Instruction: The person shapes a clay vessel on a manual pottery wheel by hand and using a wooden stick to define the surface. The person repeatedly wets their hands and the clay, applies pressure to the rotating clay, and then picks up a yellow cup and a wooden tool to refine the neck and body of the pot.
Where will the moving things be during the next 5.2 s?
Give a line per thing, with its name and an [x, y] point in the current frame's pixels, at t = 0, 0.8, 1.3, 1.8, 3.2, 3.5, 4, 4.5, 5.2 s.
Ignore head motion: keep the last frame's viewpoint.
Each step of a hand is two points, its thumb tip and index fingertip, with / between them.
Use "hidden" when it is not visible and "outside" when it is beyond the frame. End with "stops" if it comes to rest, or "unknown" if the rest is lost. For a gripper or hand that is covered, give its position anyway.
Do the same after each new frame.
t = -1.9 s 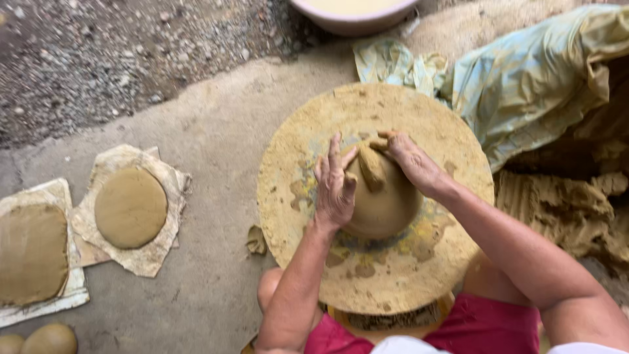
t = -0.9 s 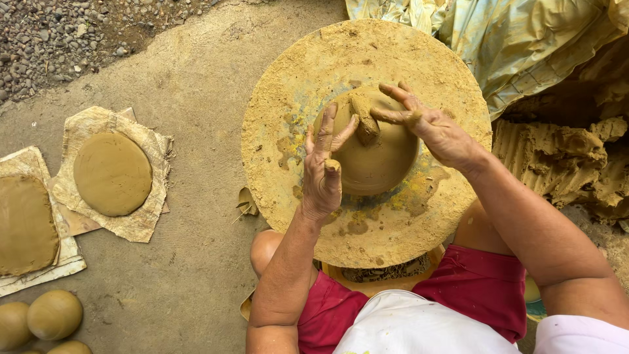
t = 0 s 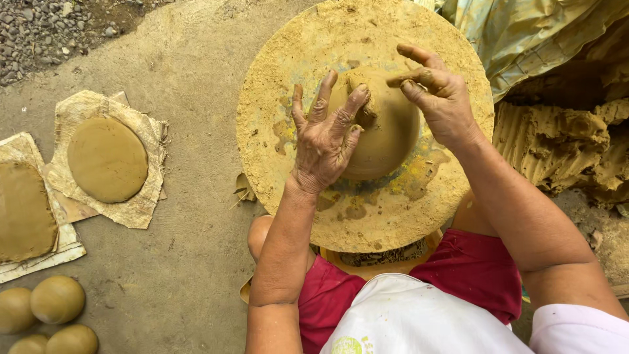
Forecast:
dome-shaped clay vessel with ridge: [368, 125] [362, 124] [360, 123] [355, 125] [361, 127] [357, 125] [365, 125] [363, 126] [358, 125]
left hand: [360, 127]/[361, 95] [367, 128]/[369, 97] [314, 114]/[289, 77] [324, 115]/[301, 84] [364, 130]/[348, 79] [334, 117]/[306, 73] [367, 129]/[343, 75] [370, 117]/[359, 86] [353, 152]/[316, 116]
right hand: [401, 91]/[393, 84] [386, 116]/[390, 78] [363, 123]/[373, 67] [353, 127]/[366, 64] [372, 128]/[381, 60] [364, 128]/[369, 66] [385, 119]/[394, 48] [377, 116]/[385, 64] [376, 127]/[370, 99]

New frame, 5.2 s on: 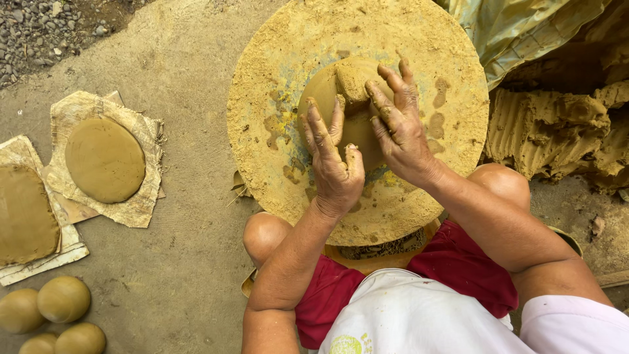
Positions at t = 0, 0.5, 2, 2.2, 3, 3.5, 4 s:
round clay-covered pottery wheel: [358, 116] [358, 116] [358, 116] [358, 116] [358, 116] [359, 114] [357, 102]
left hand: [349, 143]/[309, 108] [340, 134]/[309, 97] [330, 125]/[307, 67] [332, 113]/[298, 66] [305, 134]/[270, 85] [265, 125]/[223, 99] [277, 138]/[242, 112]
right hand: [372, 116]/[365, 88] [373, 113]/[363, 81] [372, 105]/[352, 76] [378, 103]/[353, 74] [361, 145]/[368, 98] [364, 142]/[377, 85] [364, 116]/[382, 75]

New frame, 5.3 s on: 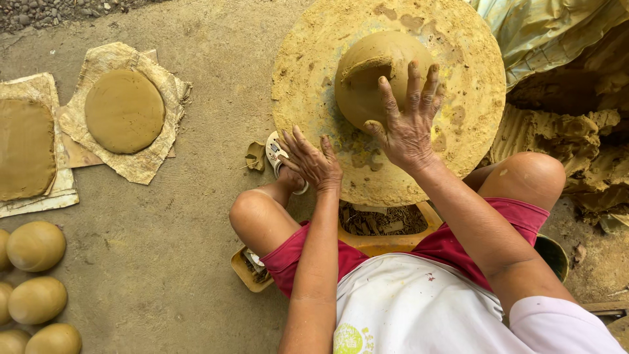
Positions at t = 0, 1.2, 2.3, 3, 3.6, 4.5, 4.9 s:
left hand: [325, 136]/[292, 125] [372, 153]/[344, 138] [365, 111]/[354, 80] [364, 117]/[355, 86] [357, 108]/[338, 90] [329, 129]/[325, 128] [359, 98]/[337, 80]
right hand: [365, 122]/[380, 84] [381, 83]/[357, 46] [462, 98]/[491, 70] [464, 93]/[498, 70] [448, 99]/[485, 70] stops

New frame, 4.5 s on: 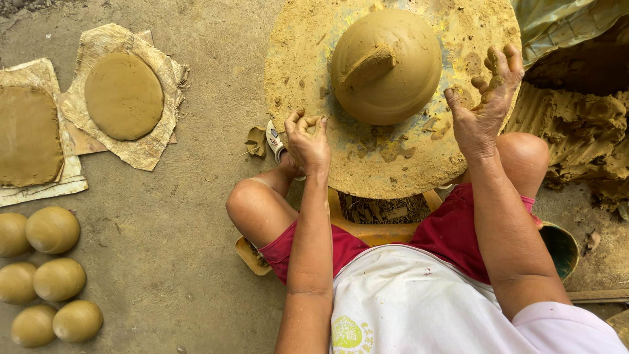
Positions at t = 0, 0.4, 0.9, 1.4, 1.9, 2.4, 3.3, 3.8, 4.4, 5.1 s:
left hand: [322, 122]/[318, 120] [351, 91]/[329, 71] [359, 90]/[333, 62] [312, 108]/[303, 74] [334, 120]/[343, 80] [344, 112]/[327, 108] [362, 90]/[314, 64] [339, 97]/[310, 75] [320, 120]/[313, 102] [330, 134]/[321, 120]
right hand: [446, 93]/[491, 54] [446, 93]/[489, 56] [446, 95]/[488, 57] [447, 95]/[485, 58] [448, 96]/[486, 58] [445, 96]/[485, 59] [443, 97]/[481, 61] [447, 99]/[484, 61] [456, 88]/[468, 69] [344, 119]/[357, 76]

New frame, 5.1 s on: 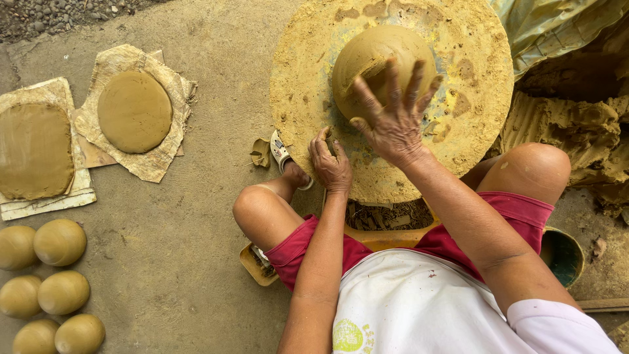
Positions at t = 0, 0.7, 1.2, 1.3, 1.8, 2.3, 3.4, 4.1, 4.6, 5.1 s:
round clay-covered pottery wheel: [391, 84] [388, 84] [386, 81] stops
left hand: [335, 141]/[326, 128] [342, 144]/[334, 132] [345, 145]/[337, 135] [347, 147]/[340, 136] [366, 156]/[356, 144] [342, 145]/[338, 137] [349, 151]/[338, 136] [353, 148]/[335, 135] stops
right hand: [348, 125]/[359, 83] [362, 118]/[378, 79] [355, 128]/[360, 88] [354, 130]/[359, 91] [391, 109]/[397, 88] [391, 110]/[388, 85] [353, 106]/[370, 72] [434, 93]/[418, 54] [400, 106]/[391, 59] [416, 92]/[396, 60]

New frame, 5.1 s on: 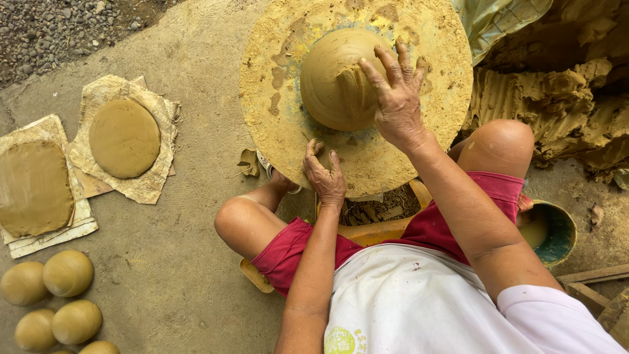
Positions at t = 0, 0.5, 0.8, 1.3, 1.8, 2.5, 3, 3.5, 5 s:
round clay-covered pottery wheel: [356, 83] [358, 82] [357, 83] [359, 83] [364, 82] [363, 87] [358, 91] [359, 89] [377, 75]
dome-shaped clay vessel with ridge: [349, 79] [351, 78] [351, 79] [353, 78] [361, 77] stops
left hand: [333, 152]/[312, 140] [333, 152]/[312, 140] [333, 152]/[311, 139] [347, 159]/[322, 144] [393, 173]/[382, 155] [394, 185]/[392, 172] [276, 136]/[273, 133] [316, 149]/[307, 143] [342, 148]/[315, 141]
right hand: [387, 91]/[362, 63] [377, 102]/[366, 74] [385, 87]/[370, 68] [387, 124]/[387, 117] [406, 117]/[412, 115] [424, 119]/[417, 80] [410, 92]/[415, 67] [416, 81]/[426, 57] [543, 240]/[551, 243]

